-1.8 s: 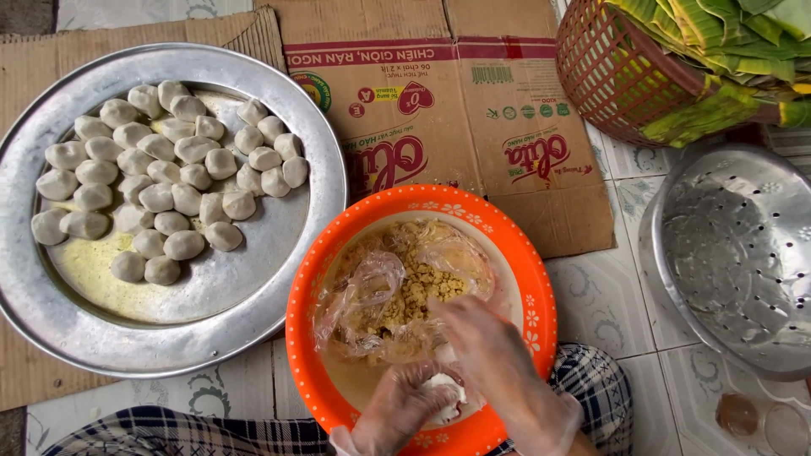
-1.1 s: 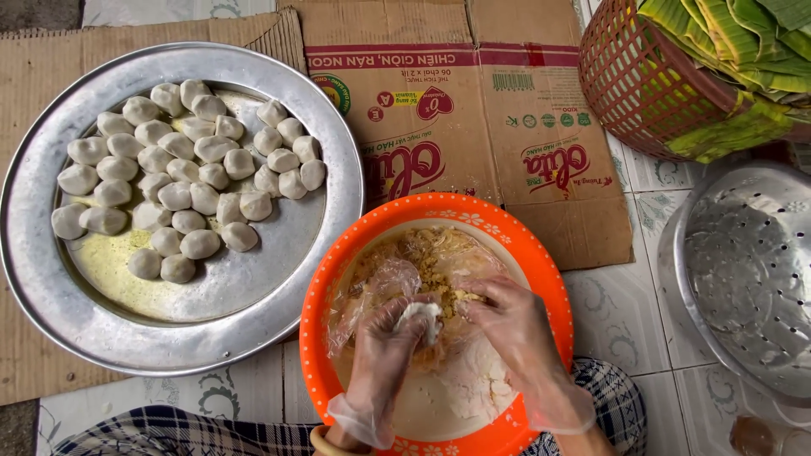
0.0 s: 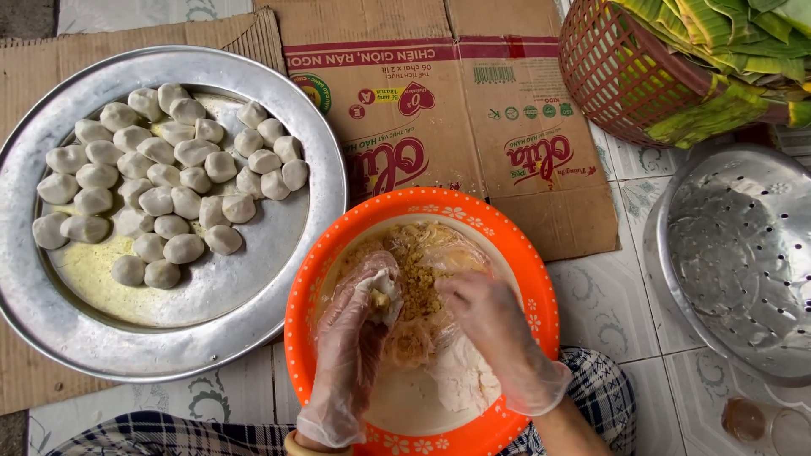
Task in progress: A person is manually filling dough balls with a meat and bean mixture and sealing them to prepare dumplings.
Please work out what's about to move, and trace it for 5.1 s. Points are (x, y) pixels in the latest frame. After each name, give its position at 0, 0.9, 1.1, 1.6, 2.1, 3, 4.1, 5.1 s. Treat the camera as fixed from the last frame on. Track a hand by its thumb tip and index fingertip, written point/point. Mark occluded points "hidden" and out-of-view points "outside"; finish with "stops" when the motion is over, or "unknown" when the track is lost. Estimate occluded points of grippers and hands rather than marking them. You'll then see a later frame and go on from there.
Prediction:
white dough dumpling: (380, 294) (402, 299) (416, 303) (417, 314) (423, 329) (422, 335) hidden (427, 368)
pinch of yellow bean filling: (379, 299) (411, 310) (417, 312) hidden hidden hidden hidden hidden
left hand: (368, 291)/(379, 271) (397, 304)/(408, 283) (400, 301)/(427, 288) (397, 299)/(424, 285) (413, 307)/(420, 300) (408, 317)/(418, 313) (452, 356)/(425, 292) (404, 330)/(438, 333)
right hand: (447, 299)/(435, 280) (413, 327)/(409, 298) (419, 323)/(431, 275) (417, 333)/(413, 307) (430, 330)/(427, 318) (425, 349)/(422, 329) (468, 316)/(439, 310) (476, 355)/(454, 299)

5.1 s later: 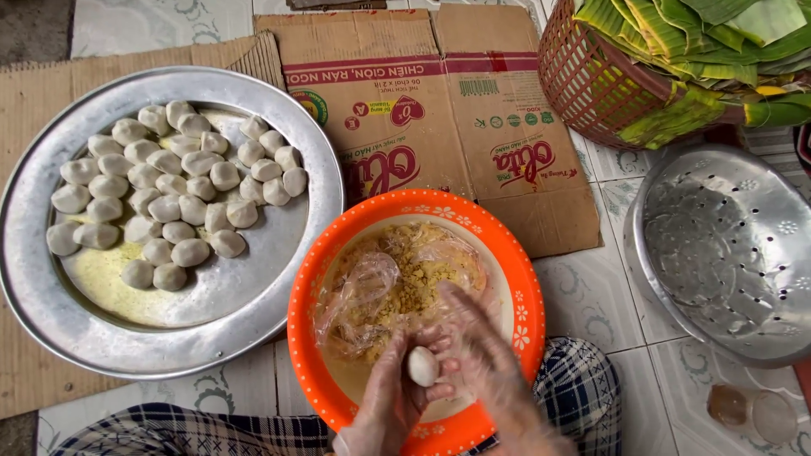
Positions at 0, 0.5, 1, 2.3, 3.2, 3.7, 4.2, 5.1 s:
white dough dumpling: (423, 366) (424, 357) (427, 342) stops
left hand: (400, 329)/(434, 332) (412, 333)/(432, 326) (407, 332)/(422, 315) (417, 340)/(432, 332) (417, 341)/(432, 332) (420, 339)/(433, 329) stops
right hand: (468, 347)/(447, 297) (481, 370)/(475, 371) (455, 410)/(461, 417) (436, 369)/(436, 352) (432, 372)/(433, 358) stops

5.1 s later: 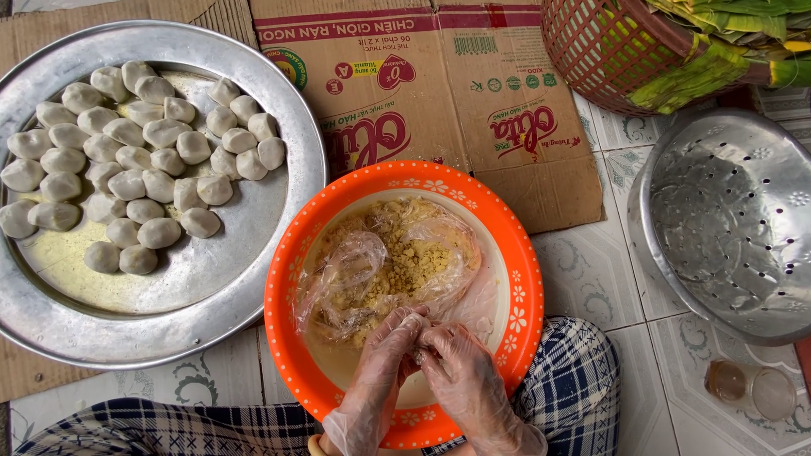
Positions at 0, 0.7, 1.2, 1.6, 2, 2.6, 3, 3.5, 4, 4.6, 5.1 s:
left hand: (415, 322)/(429, 310) (417, 321)/(429, 311) (419, 322)/(430, 310) (415, 320)/(428, 308) (405, 314)/(422, 293) (408, 318)/(431, 313) (410, 315)/(431, 311) (396, 314)/(418, 306) (377, 307)/(408, 299) (404, 319)/(415, 297) (413, 332)/(424, 309)
right hand: (422, 360)/(418, 341) (423, 360)/(420, 339) (423, 360)/(420, 338) (422, 358)/(418, 334) (429, 355)/(429, 331) (429, 354)/(429, 320) (427, 351)/(421, 324) (424, 352)/(420, 330) (466, 354)/(467, 364) (452, 377)/(447, 373) (431, 347)/(434, 330)

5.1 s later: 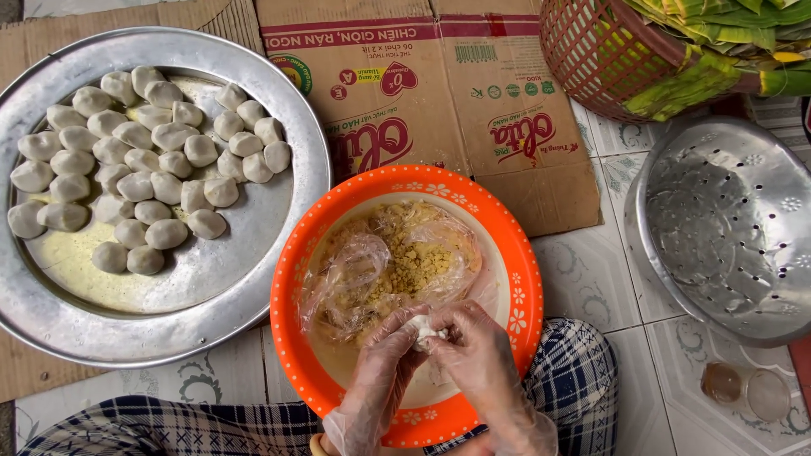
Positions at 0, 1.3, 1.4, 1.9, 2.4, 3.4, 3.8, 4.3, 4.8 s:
white dough dumpling: (422, 332) (422, 335) (427, 331) (453, 360) hidden hidden hidden hidden hidden
left hand: (412, 331)/(423, 310) (411, 326)/(422, 310) (411, 324)/(431, 310) (386, 315)/(414, 311) (393, 313)/(371, 258) (390, 302)/(372, 249) (383, 300)/(373, 252) (408, 340)/(425, 319) (317, 310)/(341, 331)
right hand: (430, 346)/(433, 329) (432, 345)/(444, 330) (427, 342)/(439, 312) (459, 313)/(448, 331) (444, 354)/(410, 310) (460, 342)/(430, 293) (429, 339)/(418, 299) (410, 359)/(403, 316) (440, 350)/(439, 302)

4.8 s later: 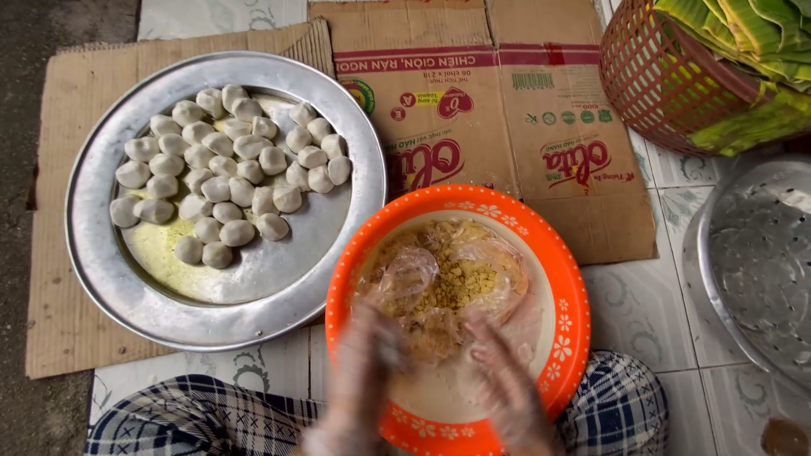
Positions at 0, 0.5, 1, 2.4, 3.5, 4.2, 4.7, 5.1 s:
white dough dumpling: hidden (341, 320) (459, 381) (440, 363) (227, 273) stops
white dough piece: hidden hidden hidden hidden hidden (503, 382) (486, 376) (452, 373)
left hand: (357, 314)/(379, 336) (322, 293)/(349, 276) (431, 340)/(413, 293) (413, 343)/(451, 322) (404, 393)/(406, 385) (458, 420)/(456, 403) (465, 399)/(465, 374) (455, 386)/(455, 369)
right hand: (475, 365)/(475, 317) (462, 361)/(457, 320) (483, 330)/(450, 361) (440, 371)/(420, 337) (472, 415)/(473, 411) (514, 406)/(497, 370) (493, 393)/(486, 345) (457, 394)/(452, 352)

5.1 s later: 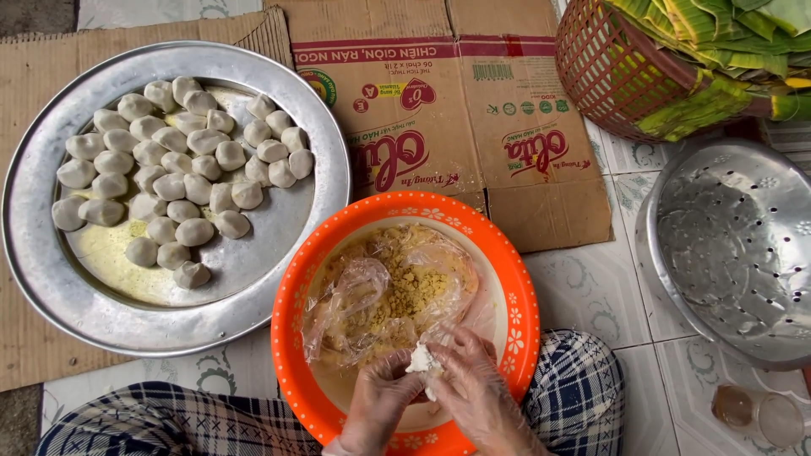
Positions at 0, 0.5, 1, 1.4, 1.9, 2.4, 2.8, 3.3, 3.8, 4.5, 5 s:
white dough piece: (427, 366) (421, 366) (424, 371) (413, 370) (416, 362) (412, 372) (407, 341) (396, 330) (397, 323) (386, 313) (410, 317)
pinch of yellow bean filling: hidden hidden hidden hidden hidden hidden (439, 295) (428, 318) (411, 330) (391, 314) hidden
left hand: (429, 379)/(430, 362) (411, 357)/(419, 350) (422, 365)/(428, 358) (416, 369)/(422, 349) (420, 376)/(422, 341) (416, 371)/(422, 357) (394, 338)/(408, 320) (401, 332)/(399, 308) (399, 321)/(408, 300) (377, 311)/(384, 284) (393, 295)/(414, 279)
right hand: (432, 387)/(425, 345) (432, 401)/(433, 338) (443, 379)/(440, 359) (435, 391)/(434, 347) (420, 384)/(421, 335) (454, 275)/(440, 277) (443, 314)/(436, 282) (428, 328)/(419, 307) (420, 336)/(409, 319) (436, 319)/(438, 302) (410, 331)/(411, 307)

